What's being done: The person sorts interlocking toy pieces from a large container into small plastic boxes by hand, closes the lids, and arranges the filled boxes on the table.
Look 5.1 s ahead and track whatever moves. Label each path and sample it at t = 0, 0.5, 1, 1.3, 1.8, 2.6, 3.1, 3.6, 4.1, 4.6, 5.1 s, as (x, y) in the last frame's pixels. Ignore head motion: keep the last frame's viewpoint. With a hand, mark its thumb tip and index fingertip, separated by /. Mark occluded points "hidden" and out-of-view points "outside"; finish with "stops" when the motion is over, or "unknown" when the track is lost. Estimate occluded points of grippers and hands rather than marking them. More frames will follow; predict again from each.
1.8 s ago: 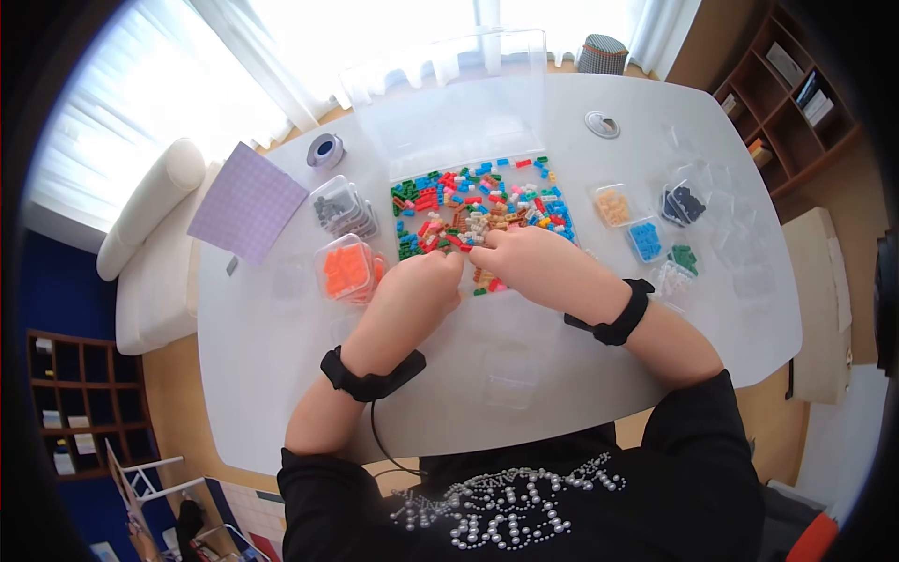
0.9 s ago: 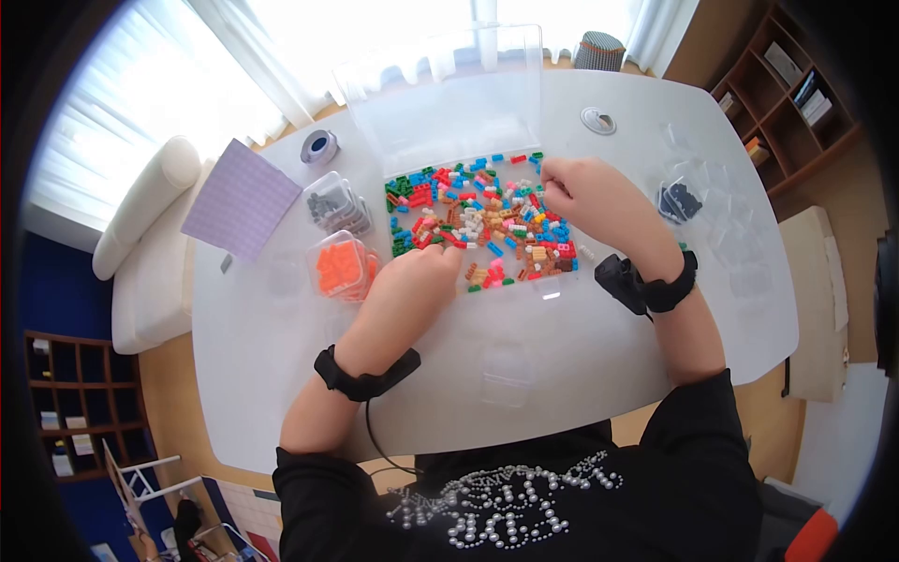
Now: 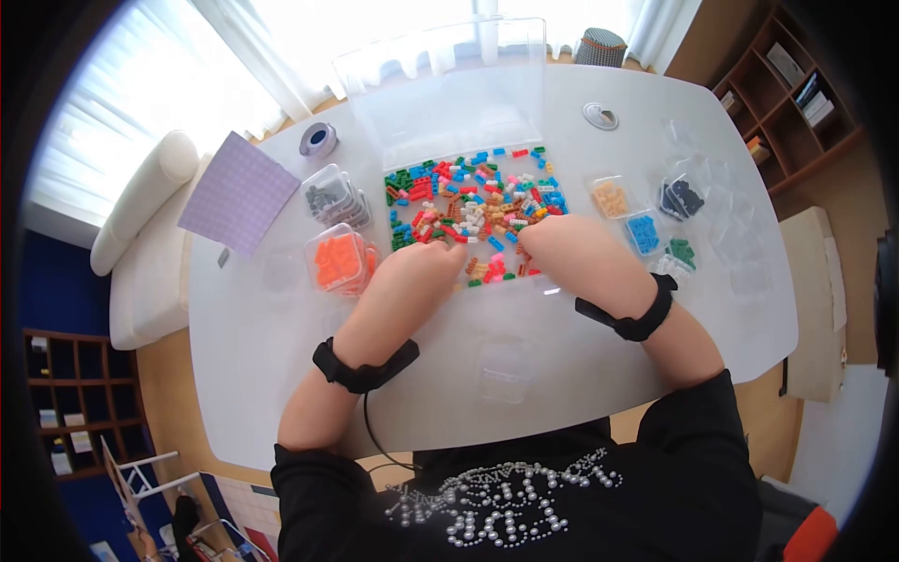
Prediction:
left hand: (447, 283)/(441, 268) (442, 267)/(434, 261) (452, 257)/(445, 252) (465, 245)/(458, 242) (457, 249)/(456, 243) (436, 283)/(434, 280) (448, 393)/(448, 381) (498, 406)/(496, 402) (461, 438)/(462, 433) (455, 440)/(463, 429) (440, 452)/(444, 444)
right hand: (540, 253)/(540, 250) (535, 250)/(538, 243) (531, 228)/(543, 227) (529, 227)/(543, 222) (529, 244)/(526, 230) (525, 256)/(531, 243) (521, 255)/(532, 245) (589, 383)/(591, 373) (511, 404)/(513, 399) (510, 391)/(499, 381) (505, 399)/(488, 387)

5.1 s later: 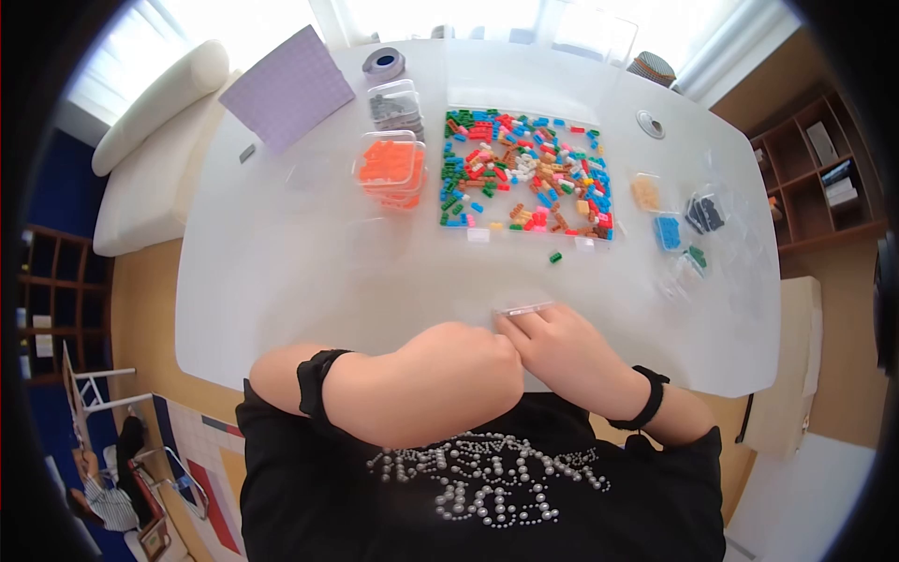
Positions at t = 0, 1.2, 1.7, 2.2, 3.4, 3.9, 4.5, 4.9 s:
left hand: (458, 385)/(465, 375) (446, 331)/(457, 315) (426, 304)/(442, 289) (419, 314)/(437, 293) (487, 243)/(473, 229) (506, 177)/(507, 172) stops
right hand: (527, 345)/(515, 329) (524, 180)/(521, 168) (565, 232)/(565, 213) (540, 349)/(519, 323) (587, 174)/(587, 164) (567, 183)/(565, 173) (549, 194)/(546, 180) (553, 207)/(551, 200)

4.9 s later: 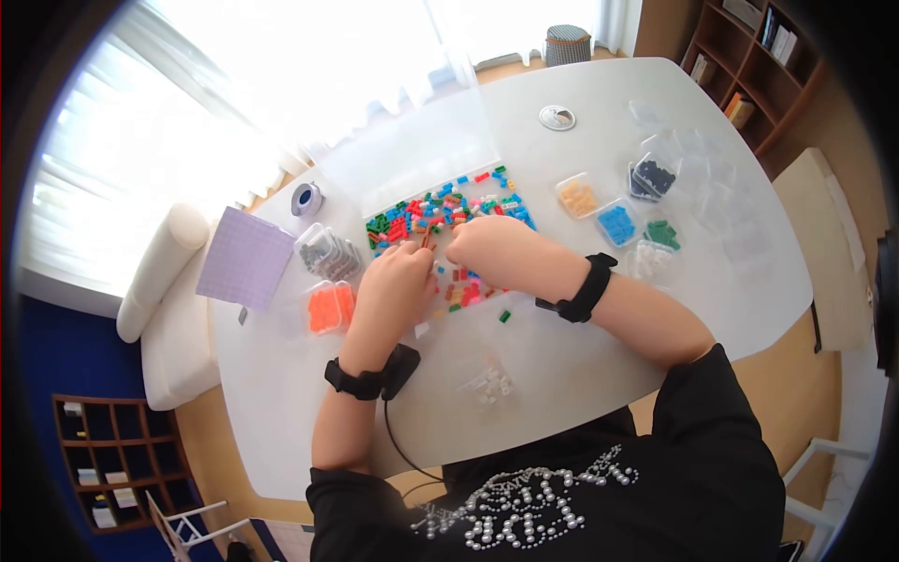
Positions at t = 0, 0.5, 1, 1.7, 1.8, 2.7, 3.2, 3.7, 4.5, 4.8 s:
stack of clear boxes of orange bricks: (332, 308) (332, 308) (332, 308) (332, 308) (332, 308) (337, 309) (328, 307) (311, 305) (313, 302) (304, 303)
left hand: (429, 272)/(423, 269) (433, 271)/(435, 262) (433, 273)/(432, 265) (429, 344)/(427, 339) (395, 380)/(394, 376) (349, 331)/(345, 302) (342, 325)/(335, 298) (326, 332)/(317, 307) (325, 328)/(315, 313) (319, 328)/(311, 303)
right hand: (482, 269)/(476, 265) (489, 272)/(482, 264) (482, 249)/(481, 239) (487, 276)/(498, 271) (487, 274)/(493, 271) stops

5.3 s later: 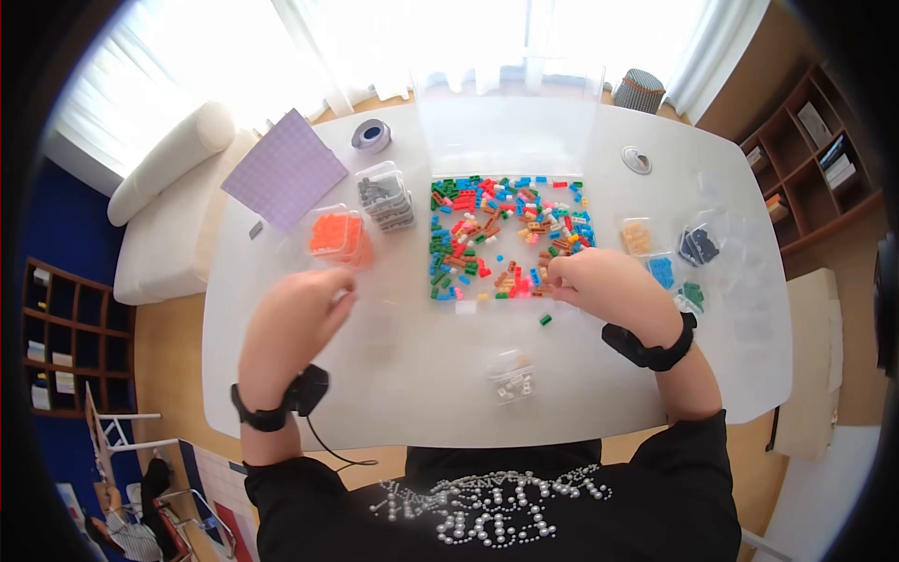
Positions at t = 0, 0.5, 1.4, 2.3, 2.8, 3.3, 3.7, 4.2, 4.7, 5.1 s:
small clear lidded box for white bricks: (513, 378) (513, 378) (513, 378) (514, 375) (517, 329) (515, 343) (525, 334) (520, 328) (521, 330) (526, 336)
left hand: (343, 296)/(338, 288) (457, 306)/(446, 302) (463, 239)/(455, 239) (442, 272)/(430, 264) (485, 386)/(491, 376) (456, 379)/(464, 369) (462, 374)/(484, 355) (461, 375)/(473, 366) (467, 367)/(474, 361) (474, 371)/(481, 362)
right hand: (558, 289)/(564, 285) (566, 297)/(575, 292) (503, 250)/(505, 238) (515, 392)/(515, 377) (524, 349)/(526, 341) (569, 374)/(537, 366) (542, 357)/(513, 343) (554, 331)/(535, 320) (551, 337)/(546, 331) (557, 352)/(554, 344)

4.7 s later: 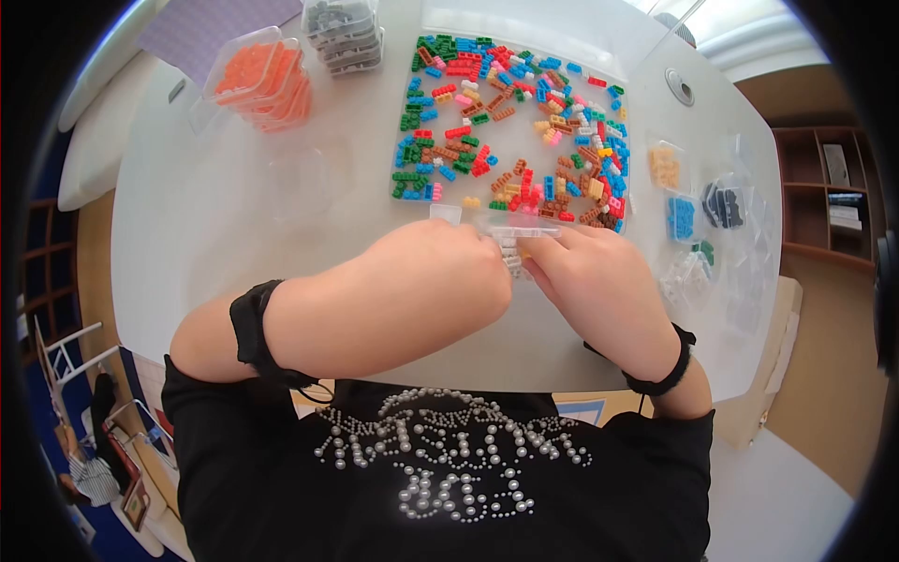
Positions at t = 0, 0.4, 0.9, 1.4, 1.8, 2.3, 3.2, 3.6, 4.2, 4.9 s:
small clear lidded box for white bricks: (515, 250) (521, 262) (511, 272) (511, 272) (511, 272) (511, 272) (511, 272) (511, 272) (511, 272) (518, 275)
left hand: (433, 292)/(445, 284) (442, 298)/(453, 288) (438, 300)/(454, 293) (412, 301)/(428, 293) (412, 295)/(425, 290) (401, 295)/(413, 288) (400, 300)/(412, 293) (409, 300)/(434, 287) (410, 295)/(403, 272) (472, 302)/(488, 248)
right hand: (553, 269)/(550, 261) (558, 292)/(558, 282) (608, 199)/(618, 191) (604, 208)/(614, 200) (667, 191)/(674, 186) (641, 200)/(644, 192) (622, 179)/(631, 175) (547, 332)/(549, 317) (575, 287)/(578, 263) (554, 340)/(541, 316)

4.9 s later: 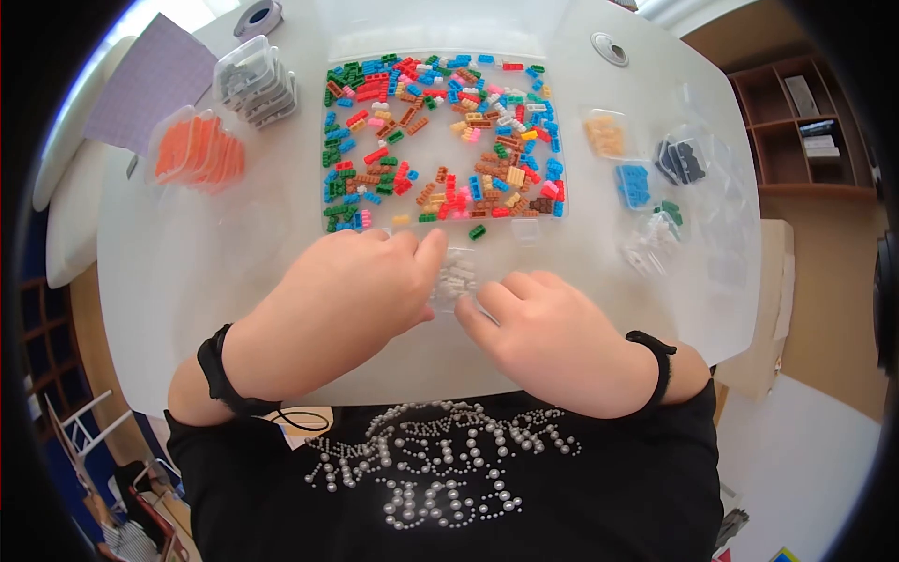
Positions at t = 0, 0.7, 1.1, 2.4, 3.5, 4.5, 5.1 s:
small clear lidded box for white bricks: (451, 280) (450, 292) (519, 311) (587, 236) stops
small clear plastic box with a few white bricks: (650, 243) (650, 243) (650, 243) (654, 250) (499, 371) (502, 429) (480, 434)
left hand: (412, 314)/(414, 260) (424, 325)/(418, 275) (421, 341)/(405, 292) (416, 339)/(397, 296) (453, 408)/(473, 330) (436, 419)/(527, 324) (447, 468)/(545, 351)
right hand: (505, 337)/(484, 315) (473, 323)/(460, 274) (544, 327)/(531, 296) (661, 284)/(676, 232) (504, 397)/(500, 332) (515, 472)/(518, 403) (511, 455)/(516, 426)

